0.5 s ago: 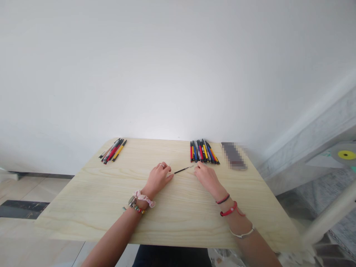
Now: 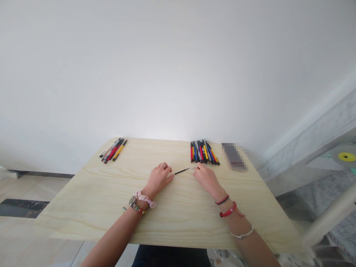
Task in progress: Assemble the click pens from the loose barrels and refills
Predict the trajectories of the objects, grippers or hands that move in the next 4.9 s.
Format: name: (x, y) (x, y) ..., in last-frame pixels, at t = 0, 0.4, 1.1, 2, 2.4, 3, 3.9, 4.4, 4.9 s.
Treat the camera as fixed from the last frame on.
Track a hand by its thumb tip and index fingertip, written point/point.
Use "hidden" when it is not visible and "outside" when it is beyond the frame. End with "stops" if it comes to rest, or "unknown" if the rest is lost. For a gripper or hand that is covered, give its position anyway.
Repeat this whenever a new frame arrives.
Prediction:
left hand: (172, 173)/(171, 172) (164, 166)/(169, 164) (167, 168)/(171, 162) (166, 168)/(170, 163) (166, 168)/(170, 163) (166, 168)/(170, 164) (166, 168)/(171, 164) (166, 167)/(170, 162) (167, 165)/(169, 160)
right hand: (196, 171)/(197, 175) (199, 170)/(199, 171) (196, 171)/(195, 173) (194, 171)/(192, 170) (195, 171)/(193, 170) (194, 171)/(192, 170) (193, 171)/(191, 169) (195, 167)/(194, 164) (195, 168)/(195, 163)

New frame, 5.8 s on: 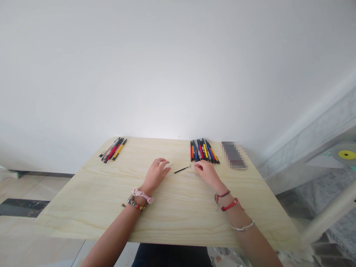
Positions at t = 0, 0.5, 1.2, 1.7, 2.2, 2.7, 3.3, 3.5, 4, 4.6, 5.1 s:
thick black ink refill: (181, 170) (180, 170) (179, 165) (181, 165) (184, 165) (189, 160) (190, 161) (186, 165) (185, 165) (183, 165) (179, 159)
left hand: (170, 167)/(170, 163) (172, 171)/(172, 173) (171, 167)/(173, 167) (173, 167)/(174, 168) (173, 168)/(174, 165) (168, 167)/(170, 165) (172, 167)/(174, 163) stops
right hand: (196, 166)/(193, 167) (192, 167)/(190, 166) (194, 161)/(195, 161) (190, 162)/(191, 161) (189, 162)/(189, 163) (194, 158)/(194, 158) (195, 160)/(195, 159) (188, 165)/(188, 163) (188, 167)/(187, 164) (185, 169)/(184, 166) (187, 173)/(187, 175)

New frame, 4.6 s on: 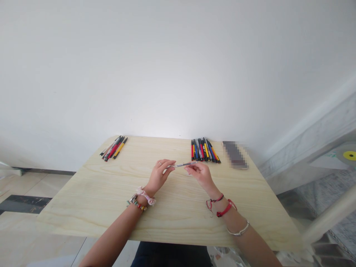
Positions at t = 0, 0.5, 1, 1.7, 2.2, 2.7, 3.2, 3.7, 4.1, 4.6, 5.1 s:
thick black ink refill: (184, 165) (180, 159) (183, 161) (183, 161) (185, 163) (185, 164) (185, 166) hidden hidden hidden hidden
translucent pen front barrel: hidden hidden (203, 154) (204, 160) (202, 163) (200, 160) (193, 164) (193, 165) (192, 166) (190, 167) (188, 169)
left hand: (173, 167)/(176, 161) (171, 164)/(174, 162) (173, 166)/(176, 164) (173, 166)/(175, 164) (172, 167)/(175, 165) (173, 167)/(177, 165) (175, 169)/(178, 167) (176, 171)/(179, 168) (175, 171)/(179, 168) (175, 170)/(178, 168) (173, 169)/(177, 166)
right hand: (186, 168)/(185, 166) (188, 173)/(188, 175) (207, 154)/(208, 152) (199, 160)/(199, 156) (196, 164)/(198, 156) (195, 163)/(197, 158) (189, 167)/(191, 163) (190, 168)/(191, 164) (188, 169)/(191, 165) (191, 168)/(193, 165) (192, 167)/(192, 168)

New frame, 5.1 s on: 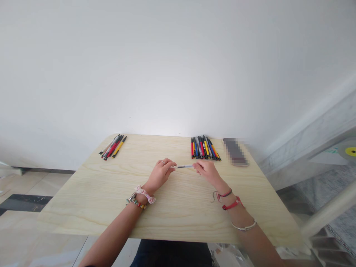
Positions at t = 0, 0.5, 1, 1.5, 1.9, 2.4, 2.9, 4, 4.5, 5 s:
white pen barrel with clicker: (174, 168) (174, 167) (175, 171) (176, 169) (175, 171) (177, 172) (177, 170) (209, 149) stops
translucent pen front barrel: (189, 167) (188, 166) (188, 168) (188, 166) (171, 152) (172, 156) (171, 156) (206, 140) (207, 140) (209, 141)
left hand: (174, 167)/(177, 164) (174, 166)/(177, 165) (175, 170)/(178, 169) (176, 168)/(178, 168) (176, 164)/(175, 167) (178, 168)/(176, 170) (179, 167)/(176, 171) (157, 155)/(157, 153) (124, 153)/(119, 151) (122, 152)/(121, 150)
right hand: (193, 164)/(193, 165) (191, 166)/(192, 165) (192, 164)/(192, 166) (194, 160)/(193, 163) (178, 183)/(176, 172) (177, 181)/(176, 177) (178, 178)/(178, 174) (210, 152)/(209, 153) (210, 151)/(210, 152) (209, 152)/(211, 148)

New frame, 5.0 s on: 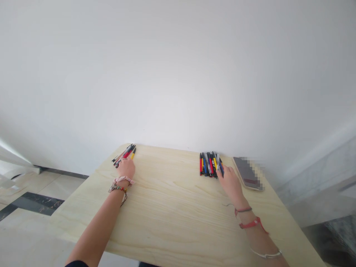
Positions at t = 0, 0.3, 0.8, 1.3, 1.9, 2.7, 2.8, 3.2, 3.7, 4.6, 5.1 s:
yellow pen barrel with black clicker: (132, 157) (160, 162) (186, 181) (187, 183) (194, 185) (184, 196) (182, 195) (182, 195) (182, 195) (182, 195) (178, 189)
black pen grip section: (134, 151) (168, 157) (198, 182) (198, 183) (203, 182) (199, 188) (198, 188) (198, 188) (197, 189) (198, 188) (209, 177)
left hand: (132, 162)/(131, 160) (155, 163)/(155, 165) (180, 183)/(181, 180) (182, 183)/(182, 183) (189, 187)/(190, 186) (188, 195)/(187, 202) (187, 196)/(186, 202) (183, 194)/(183, 201) (183, 194)/(183, 200) (183, 193)/(184, 200) (179, 186)/(186, 177)
right hand: (219, 170)/(221, 166) (215, 174)/(214, 169) (200, 187)/(199, 189) (199, 185)/(204, 191) (205, 175)/(208, 188) (201, 180)/(203, 191) (200, 181)/(202, 192) (200, 184)/(199, 189) (199, 186)/(199, 189) (201, 184)/(202, 186) (213, 173)/(213, 174)

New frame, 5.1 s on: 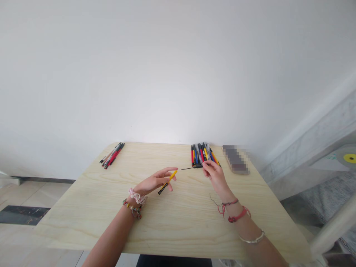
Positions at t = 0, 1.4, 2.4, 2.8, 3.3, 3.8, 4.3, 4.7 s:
yellow pen barrel with black clicker: (168, 182) (160, 168) (161, 166) (160, 165) (167, 172) (169, 172) (163, 164) (165, 168)
black pen grip section: (199, 166) (195, 174) (198, 169) (193, 173) (188, 173) (189, 170) (188, 176) (182, 177)
thin dark ink refill: (188, 168) (180, 164) (174, 166) (176, 167) stops
small metal pen spring: hidden hidden (198, 164) (193, 167) (177, 173) stops
left hand: (171, 178)/(177, 169) (166, 164)/(165, 165) (165, 169)/(164, 171) (163, 167)/(165, 166) (171, 169)/(170, 165) (170, 171)/(173, 168) (163, 168)/(167, 162) (166, 171)/(166, 172)
right hand: (203, 163)/(204, 163) (197, 168)/(195, 165) (201, 163)/(201, 164) (194, 168)/(194, 169) (191, 168)/(191, 167) (194, 167)/(194, 167) (184, 175)/(184, 178) (179, 178)/(178, 178)

